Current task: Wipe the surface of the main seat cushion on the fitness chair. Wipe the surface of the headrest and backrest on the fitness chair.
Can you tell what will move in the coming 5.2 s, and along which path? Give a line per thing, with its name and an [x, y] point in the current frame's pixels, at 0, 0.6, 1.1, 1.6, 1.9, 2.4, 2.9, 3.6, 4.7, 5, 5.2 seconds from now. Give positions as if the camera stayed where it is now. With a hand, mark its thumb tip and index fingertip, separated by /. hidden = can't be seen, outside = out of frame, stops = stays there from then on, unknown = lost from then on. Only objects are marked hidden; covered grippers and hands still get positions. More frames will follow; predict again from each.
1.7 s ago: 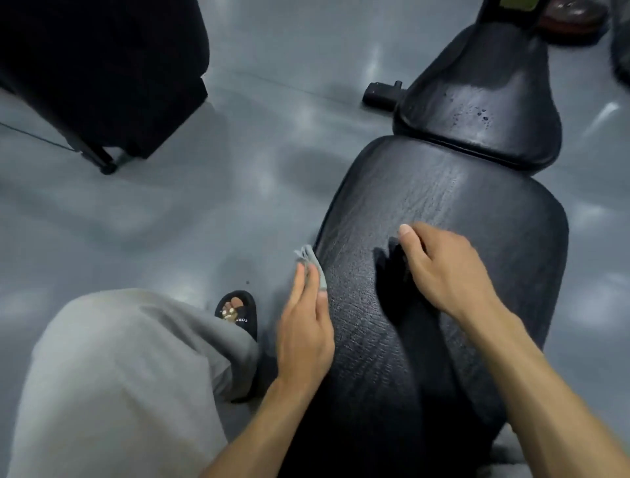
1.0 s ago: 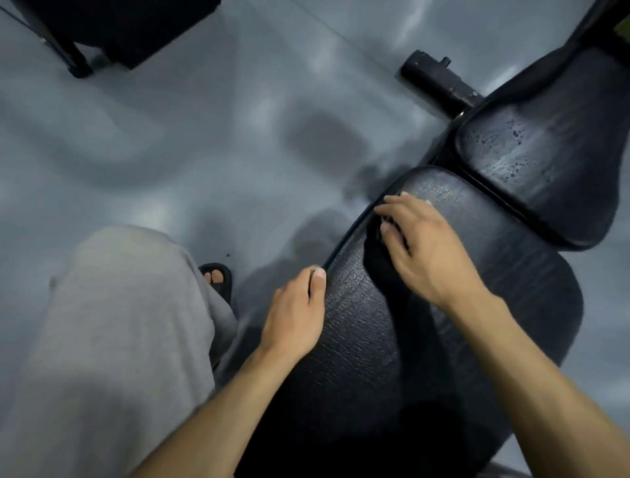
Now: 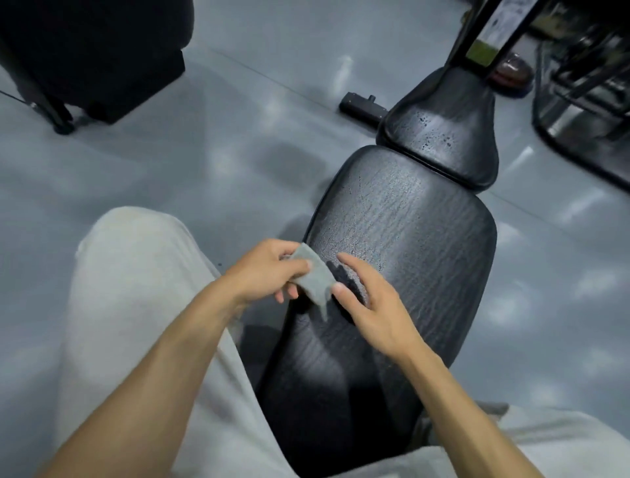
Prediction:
small gray cleaning cloth: [313, 277] [363, 318] [277, 299] [290, 265] [286, 289] [342, 154] [416, 137] [389, 136] [387, 124] [379, 113] [375, 115]
left hand: [305, 265]/[314, 271] [294, 226]/[308, 225] [251, 189]/[268, 184] [271, 187]/[291, 183] [303, 108]/[323, 109] [318, 125]/[333, 128] [345, 123]/[358, 130] [369, 134]/[378, 134] [369, 135]/[389, 130] stops
right hand: [336, 286]/[337, 258] [362, 335]/[367, 324] [284, 293]/[287, 294] [302, 265]/[301, 260] [301, 286]/[293, 284] [350, 148]/[353, 161] [414, 135]/[413, 138] [400, 140]/[396, 136] [397, 131]/[389, 124] [390, 118]/[380, 121] [387, 115]/[377, 122]

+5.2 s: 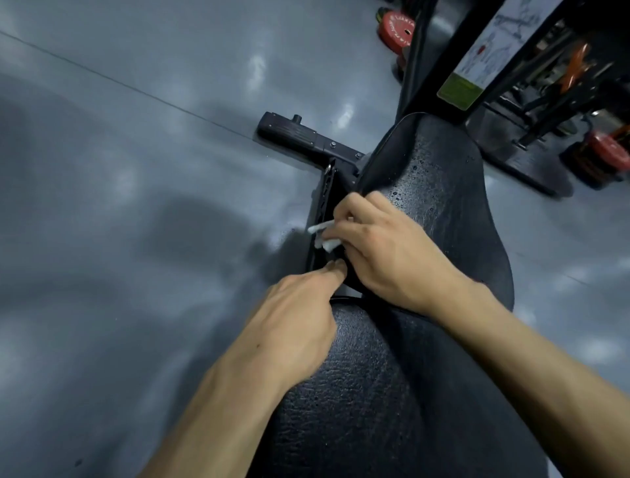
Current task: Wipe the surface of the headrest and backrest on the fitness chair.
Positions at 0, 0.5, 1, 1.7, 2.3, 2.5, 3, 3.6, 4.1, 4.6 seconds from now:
small gray cleaning cloth: [324, 235] [327, 207] [325, 212] [336, 249] [320, 228] [326, 245] [446, 274] [379, 292] [378, 243] [375, 220]
left hand: [317, 286]/[352, 253] [316, 282]/[345, 236] [309, 290]/[343, 244] [298, 298]/[316, 274] [296, 298]/[311, 274] [292, 298]/[306, 281] [308, 300]/[341, 278] [334, 302]/[360, 281] [330, 267]/[348, 228] [334, 257]/[357, 213]
right hand: [348, 242]/[327, 242] [322, 198]/[340, 206] [321, 198]/[341, 200] [358, 294]/[329, 290] [332, 263]/[297, 252] [352, 280]/[308, 260] [473, 280]/[464, 252] [397, 316]/[376, 288] [408, 256]/[386, 232] [394, 232]/[381, 233]

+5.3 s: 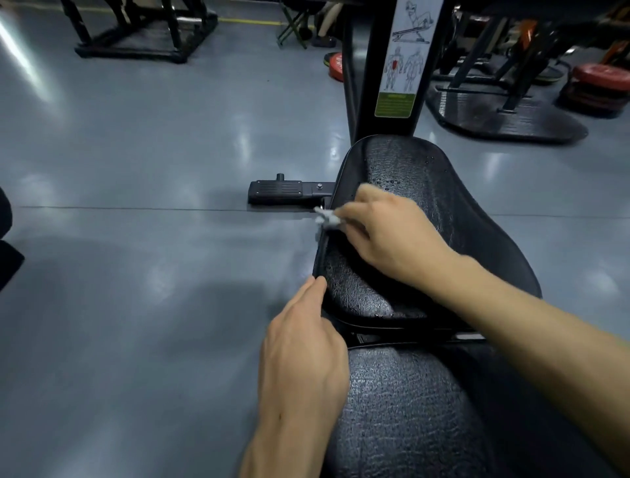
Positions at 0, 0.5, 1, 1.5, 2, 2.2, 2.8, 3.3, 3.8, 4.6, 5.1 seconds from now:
small gray cleaning cloth: [328, 218] [328, 199] [317, 201] [300, 244] [326, 242] [341, 240] [541, 297] [486, 299] [472, 292] [450, 287] [472, 291]
left hand: [308, 315]/[318, 263] [305, 315]/[317, 263] [302, 317]/[317, 262] [302, 313]/[318, 262] [306, 311]/[316, 261] [309, 314]/[318, 263] [320, 311]/[327, 266] [336, 311]/[337, 271] [342, 317]/[347, 273] [368, 321]/[389, 288] [421, 330]/[443, 294]
right hand: [334, 219]/[331, 218] [337, 200]/[338, 203] [321, 203]/[327, 206] [299, 237]/[314, 236] [336, 242]/[331, 241] [346, 251]/[339, 242] [532, 282]/[533, 292] [482, 297]/[485, 298] [470, 297]/[472, 295] [456, 333]/[440, 297] [487, 364]/[441, 305]

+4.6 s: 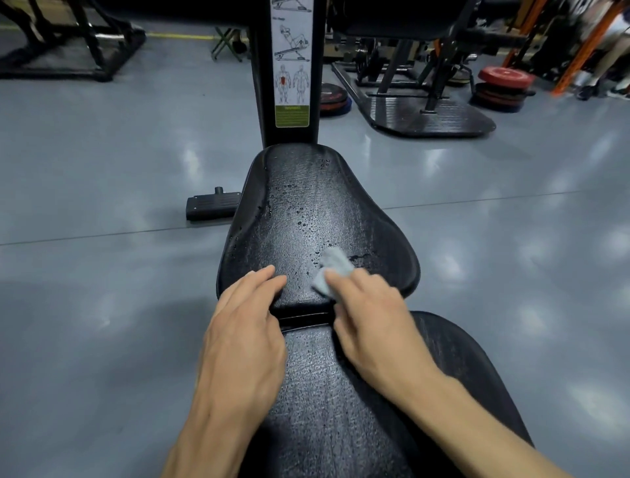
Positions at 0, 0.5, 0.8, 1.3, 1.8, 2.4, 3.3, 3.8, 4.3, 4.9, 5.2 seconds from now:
small gray cleaning cloth: [333, 272] [348, 273] [342, 277] [334, 284] [329, 241] [311, 220] [258, 215] [264, 215] [323, 222] [409, 272] [408, 237]
left hand: [257, 313]/[280, 281] [298, 313]/[319, 279] [328, 325]/[334, 287] [335, 319]/[327, 294] [362, 274]/[338, 241] [351, 259]/[320, 227] [253, 236]/[249, 217] [277, 247]/[256, 218] [347, 266]/[329, 232] [403, 319]/[412, 282] [399, 266]/[406, 240]
right hand: [340, 312]/[326, 283] [359, 333]/[327, 290] [369, 333]/[336, 294] [399, 291]/[384, 280] [394, 295]/[376, 266] [395, 289]/[379, 258] [395, 287]/[378, 258] [397, 287]/[378, 266] [419, 270]/[397, 255] [495, 236]/[485, 222] [502, 236]/[493, 223]

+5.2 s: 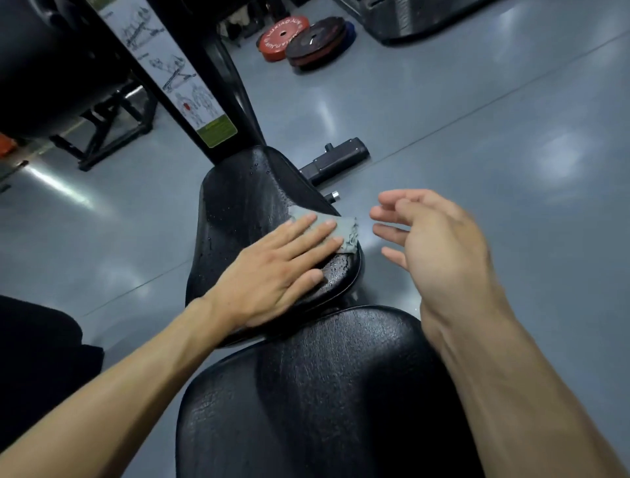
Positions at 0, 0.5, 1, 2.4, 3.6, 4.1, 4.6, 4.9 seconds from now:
small gray cleaning cloth: [327, 230] [298, 204] [312, 193] [348, 215] [365, 283] [359, 281] [349, 237] [399, 296]
left hand: [317, 268]/[331, 231] [305, 240]/[304, 209] [329, 221]/[320, 198] [354, 199]/[338, 210] [347, 288]/[370, 274] [335, 297]/[368, 288] [342, 235]/[344, 225] [383, 286]/[383, 288]
right hand: [401, 209]/[377, 201] [395, 206]/[372, 201] [398, 202]/[377, 195] [437, 201]/[424, 192] [421, 204]/[406, 195] [407, 208]/[390, 200] [399, 207]/[385, 202] [405, 199]/[392, 198]

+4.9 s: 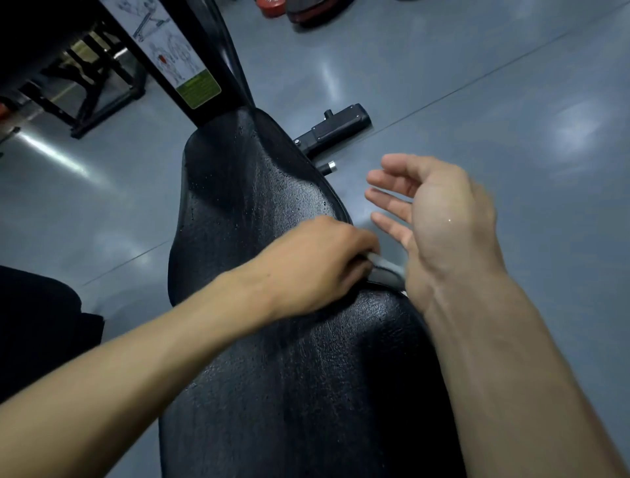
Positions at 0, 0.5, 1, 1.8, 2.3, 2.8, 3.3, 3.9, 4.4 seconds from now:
small gray cleaning cloth: [386, 272] [385, 279] hidden hidden [220, 321] [217, 316] [184, 328] [181, 331] [195, 324]
left hand: [368, 261]/[369, 263] [365, 282]/[370, 281] [354, 282]/[351, 292] [181, 346]/[201, 333] [197, 333]/[212, 323] [191, 324]/[203, 317] [173, 319]/[160, 316] [173, 319]/[177, 319] [190, 326]/[189, 332]
right hand: [395, 165]/[380, 164] [382, 165]/[367, 165] [367, 170]/[350, 173] [326, 203]/[309, 207] [310, 214]/[291, 219] [306, 213]/[285, 219] [303, 210]/[281, 215] [300, 208]/[278, 215] [304, 205]/[283, 212]

